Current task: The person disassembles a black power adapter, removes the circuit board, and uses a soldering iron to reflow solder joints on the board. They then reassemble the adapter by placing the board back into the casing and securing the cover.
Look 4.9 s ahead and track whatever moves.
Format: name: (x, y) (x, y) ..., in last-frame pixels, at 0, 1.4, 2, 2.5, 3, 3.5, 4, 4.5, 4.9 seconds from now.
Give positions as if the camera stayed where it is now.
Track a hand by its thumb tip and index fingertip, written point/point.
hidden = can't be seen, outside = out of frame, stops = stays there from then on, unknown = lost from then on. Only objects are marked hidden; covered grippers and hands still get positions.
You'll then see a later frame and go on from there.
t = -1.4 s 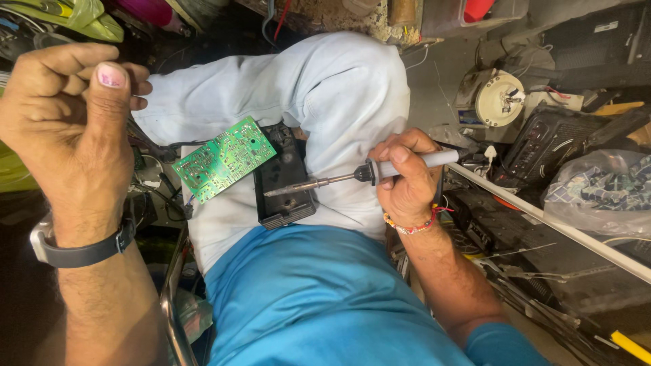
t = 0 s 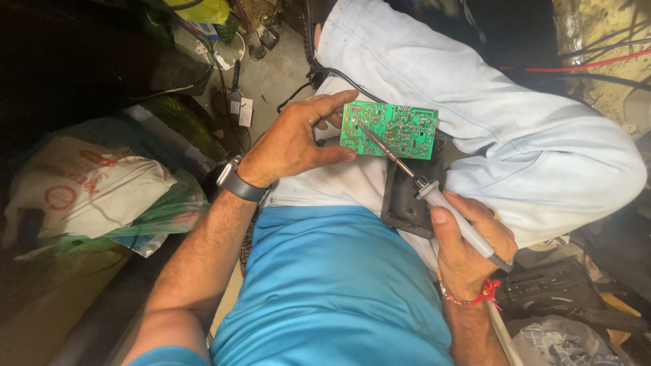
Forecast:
grey-handled soldering iron: (429, 191) (419, 198) (422, 195) (441, 182) (450, 104) (409, 174) (459, 155) (473, 193) outside
left hand: (350, 161)/(355, 92) (357, 161)/(364, 94) (356, 158)/(364, 95) (356, 163)/(367, 100) (359, 166)/(367, 106) (356, 167)/(366, 108) (356, 167)/(367, 107) (356, 168)/(365, 109) (344, 172)/(357, 100)
right hand: (437, 207)/(452, 192) (426, 217)/(442, 202) (431, 211)/(444, 195) (455, 203)/(459, 180) (483, 107)/(468, 90) (429, 218)/(428, 197) (484, 177)/(481, 160) (509, 220)/(508, 200) outside

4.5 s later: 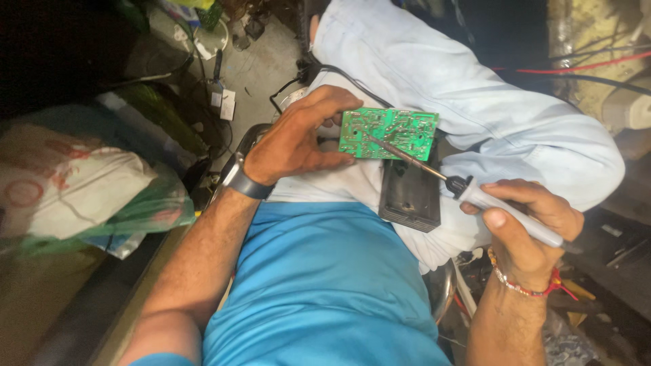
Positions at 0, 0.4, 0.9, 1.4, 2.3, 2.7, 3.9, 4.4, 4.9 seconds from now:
grey-handled soldering iron: (464, 189) outside hidden hidden hidden hidden hidden hidden hidden
green and cream circuit board: (389, 134) (375, 132) (382, 139) (431, 172) (401, 185) (426, 159) (411, 175) (386, 146) (352, 16)
black adapter casing base: (411, 183) (411, 183) (411, 183) (411, 183) (398, 176) (408, 135) (388, 182) (373, 155) (323, 59)
black power cord: (353, 80) (353, 80) (353, 80) (353, 80) (353, 80) hidden hidden hidden (442, 108)
left hand: (350, 163)/(361, 104) (339, 168)/(352, 95) (345, 174)/(359, 117) (386, 232)/(440, 202) (387, 152)/(377, 140) (393, 149)/(383, 109) (329, 198)/(343, 82) (317, 181)/(331, 102) (254, 133)/outside
right hand: (498, 216)/(497, 196) outside outside (410, 240)/(458, 203) (386, 236)/(411, 213) (404, 222)/(436, 141) (454, 196)/(417, 151) (404, 201)/(439, 127) (492, 97)/(531, 38)

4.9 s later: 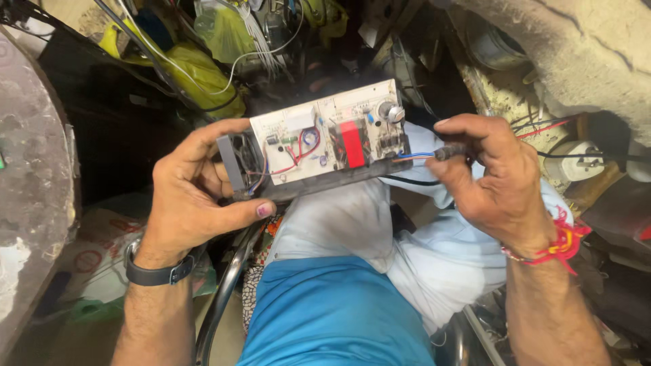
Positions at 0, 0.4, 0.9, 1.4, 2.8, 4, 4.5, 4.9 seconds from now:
green and cream circuit board: (328, 132) (344, 218) (353, 224) stops
black adapter casing base: (310, 158) (340, 222) (346, 224) (334, 219) (334, 223) stops
black power cord: (412, 181) (377, 176) (393, 180) stops
left hand: (267, 206)/(247, 125) (294, 250)/(297, 197) (302, 256)/(310, 198) (309, 250)/(315, 187) (291, 235)/(292, 229) (302, 229)/(298, 228) (297, 228)/(298, 222) (295, 231)/(297, 225)
right hand: (436, 171)/(451, 133) (409, 223)/(410, 209) (391, 246)/(391, 208) (369, 244)/(366, 215) (363, 242)/(368, 220) stops

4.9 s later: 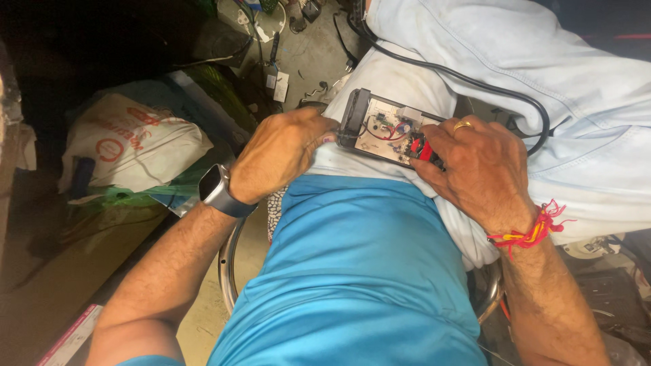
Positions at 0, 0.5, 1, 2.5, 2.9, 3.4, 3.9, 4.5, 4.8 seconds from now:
green and cream circuit board: (402, 135) (402, 136) (400, 138) (374, 132) (373, 129) (381, 128) stops
black adapter casing base: (392, 133) (393, 133) (393, 136) (362, 130) (361, 129) (371, 128) stops
black power cord: (473, 81) (473, 81) (473, 81) (494, 90) (488, 93) (488, 93) (484, 89) (481, 87) (477, 87)
left hand: (331, 138)/(333, 131) (329, 139)/(328, 131) (334, 139)/(319, 140) (310, 163)/(337, 104) (312, 162)/(333, 105) (381, 136)/(354, 96) (384, 145)/(363, 96) stops
right hand: (411, 164)/(424, 131) (412, 166)/(424, 133) (415, 170)/(424, 134) (446, 165)/(448, 136) (453, 156)/(459, 147) (449, 153)/(451, 138) (441, 144)/(447, 135) (444, 146)/(447, 135) (440, 149)/(442, 138)

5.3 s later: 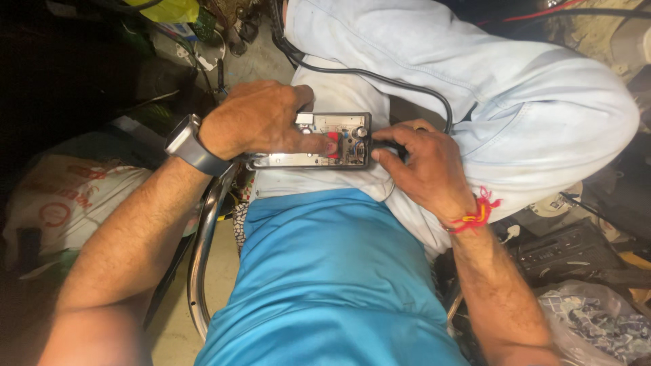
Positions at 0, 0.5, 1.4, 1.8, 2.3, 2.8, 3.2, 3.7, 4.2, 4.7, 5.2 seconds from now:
green and cream circuit board: (318, 140) (339, 142) (339, 136) (337, 142) (337, 145) (345, 145) (335, 144) (343, 143) (346, 144) (340, 145) (337, 143)
black adapter casing base: (308, 141) (332, 142) (331, 135) (329, 141) (328, 145) (336, 143) (328, 141) (333, 141) (338, 144) (333, 144) (330, 142)
black ribbed adapter cover: hidden hidden hidden hidden (501, 231) (471, 237) (455, 236) (455, 236) (455, 236) (591, 271) (516, 127)
left hand: (329, 155)/(293, 117) (341, 81)/(318, 101) (250, 90)/(291, 100) (239, 87)/(293, 99) (266, 109)/(293, 110) (298, 168)/(298, 95) (292, 167)/(296, 88) (297, 164)/(304, 88) (295, 169)/(300, 89) (275, 130)/(295, 93) (269, 120)/(293, 90)
right hand: (375, 154)/(376, 134) (372, 130)/(370, 113) unknown

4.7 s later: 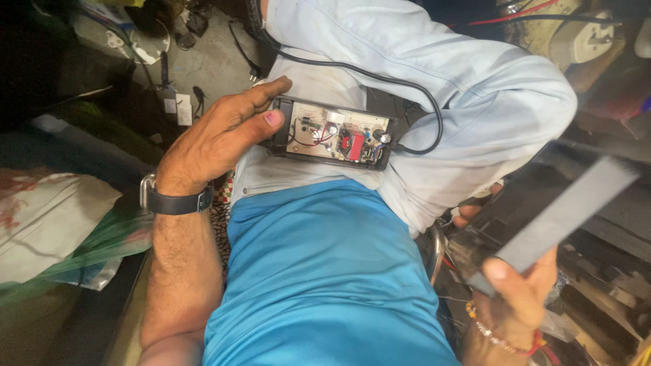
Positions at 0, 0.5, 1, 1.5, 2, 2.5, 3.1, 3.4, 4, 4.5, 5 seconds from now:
green and cream circuit board: (339, 134) (335, 132) (332, 133) (296, 132) (289, 148) (280, 153) (297, 145) (306, 143) (326, 139) stops
black adapter casing base: (332, 133) (328, 132) (324, 133) (287, 127) (284, 134) (275, 137) (290, 140) (298, 142) (317, 137) stops
black ribbed adapter cover: (554, 226) (513, 108) (445, 90) (357, 124) (360, 130) (360, 128) (373, 122) (376, 120) (437, 223) (429, 224) (414, 216)
left hand: (278, 118)/(286, 83) (272, 107)/(284, 81) (265, 93)/(286, 83) (247, 85)/(283, 81) (248, 81)/(268, 135) (241, 81)/(265, 136) (239, 83)/(259, 136) (240, 84)/(262, 136) (229, 95)/(279, 116) (223, 97)/(281, 86) (227, 96)/(286, 88)
right hand: (486, 261)/(515, 193) (467, 189)/(464, 82) (417, 174)/(423, 99) (374, 181)/(381, 91) (376, 177)/(380, 96) (374, 176)/(384, 96) (382, 174)/(398, 92) (383, 175)/(415, 85) (455, 241)/(435, 207) (419, 233)/(461, 188) (435, 241)/(418, 200)

